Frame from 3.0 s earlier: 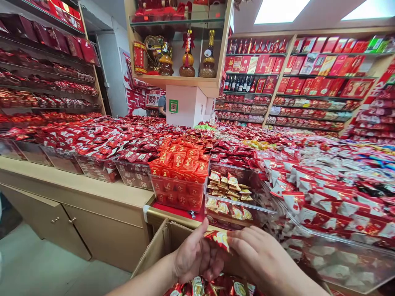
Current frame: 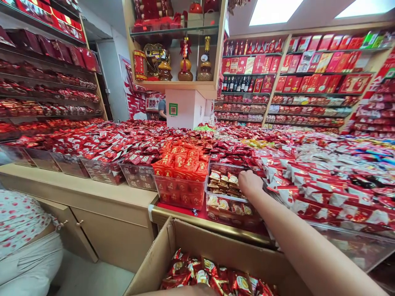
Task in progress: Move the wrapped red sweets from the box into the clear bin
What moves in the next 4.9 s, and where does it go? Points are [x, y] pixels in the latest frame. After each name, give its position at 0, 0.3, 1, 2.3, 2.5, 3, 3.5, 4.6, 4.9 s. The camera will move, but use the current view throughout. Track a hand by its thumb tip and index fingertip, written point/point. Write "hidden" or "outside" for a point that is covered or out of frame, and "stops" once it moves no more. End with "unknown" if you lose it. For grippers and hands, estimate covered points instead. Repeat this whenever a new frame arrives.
red and gold wrapped sweet: hidden hidden [234, 244] [235, 237] [236, 233] [215, 180] hidden hidden hidden
red and gold wrapped sweet: hidden hidden hidden [227, 260] [229, 258] [229, 252] [239, 273] [231, 279] [229, 281]
right hand: [245, 177]/[243, 178] [228, 180]/[227, 180] [243, 243]/[239, 247] [242, 242]/[240, 244] [242, 236]/[243, 236] [216, 193]/[217, 191] [217, 198]/[217, 196] [218, 205]/[218, 200] [220, 204]/[219, 201]

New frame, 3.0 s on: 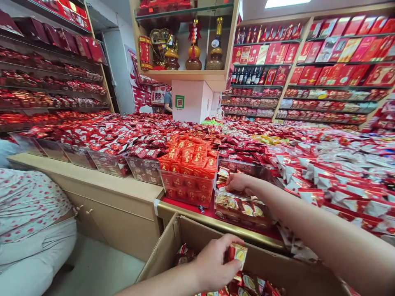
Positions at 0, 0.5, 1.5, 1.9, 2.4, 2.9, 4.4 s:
red and gold wrapped sweet: [238, 255] [249, 278] [239, 283] [237, 284] hidden hidden [241, 245]
left hand: [240, 266]/[243, 247] [247, 288]/[255, 269] [236, 292]/[247, 277] [236, 292]/[246, 278] outside/[247, 284] outside/[243, 288] [245, 244]/[238, 227]
right hand: [224, 191]/[226, 189] [224, 196]/[224, 193] [226, 203]/[227, 198] [228, 202]/[227, 199] [225, 189]/[223, 187] [224, 197]/[219, 192] [254, 260]/[249, 258]

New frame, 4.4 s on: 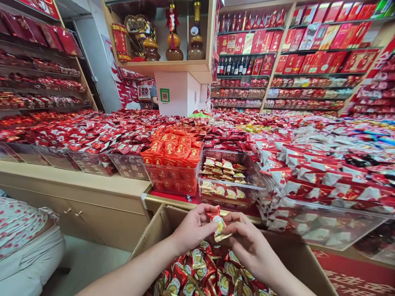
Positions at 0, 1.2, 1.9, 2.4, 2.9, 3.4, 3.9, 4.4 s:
red and gold wrapped sweet: [219, 225] [222, 206] hidden hidden hidden hidden hidden hidden
red and gold wrapped sweet: hidden hidden hidden hidden hidden [235, 252] [226, 236] [222, 236]
red and gold wrapped sweet: hidden hidden hidden hidden hidden [217, 254] [215, 256] [210, 250]
left hand: [221, 223]/[218, 211] [205, 206]/[211, 204] [211, 224]/[214, 218] [213, 279]/[219, 258] outside [224, 241]/[221, 235] [226, 238]/[225, 234] [220, 231]/[216, 233]
right hand: [230, 236]/[225, 235] [228, 215]/[229, 216] unknown

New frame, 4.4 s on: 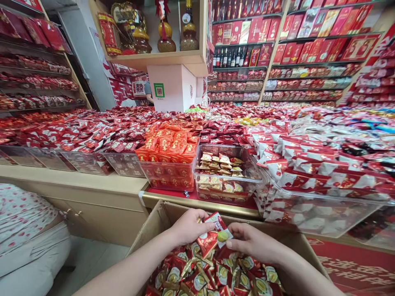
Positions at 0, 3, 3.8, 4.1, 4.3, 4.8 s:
red and gold wrapped sweet: [207, 243] [206, 244] [210, 264] [208, 264] [206, 264] [207, 269]
red and gold wrapped sweet: hidden hidden [227, 220] [228, 228] [227, 227] [223, 235]
left hand: [216, 225]/[214, 226] [211, 222]/[210, 220] [223, 234]/[224, 238] [222, 234]/[219, 240] [222, 234]/[220, 241] [229, 243]/[225, 252]

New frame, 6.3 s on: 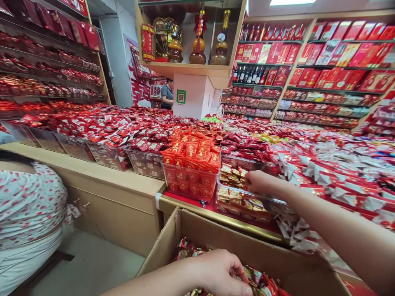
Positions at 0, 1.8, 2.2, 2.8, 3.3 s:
red and gold wrapped sweet: hidden hidden hidden [241, 245] [251, 236]
right hand: [253, 187]/[249, 187] [243, 206]/[246, 203] [243, 199]/[248, 197] [247, 260]/[251, 268] [261, 237]/[260, 246]

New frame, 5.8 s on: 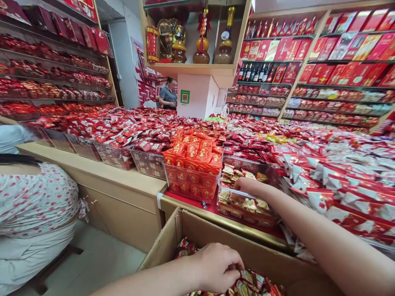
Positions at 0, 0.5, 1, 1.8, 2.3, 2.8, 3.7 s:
red and gold wrapped sweet: hidden hidden hidden [248, 208] [249, 187] [250, 175] hidden
right hand: [235, 197]/[236, 198] [232, 290]/[228, 292] [240, 273]/[234, 266] [252, 212]/[245, 205] [250, 180]/[250, 178] [260, 194]/[256, 191] [256, 194]/[255, 178]

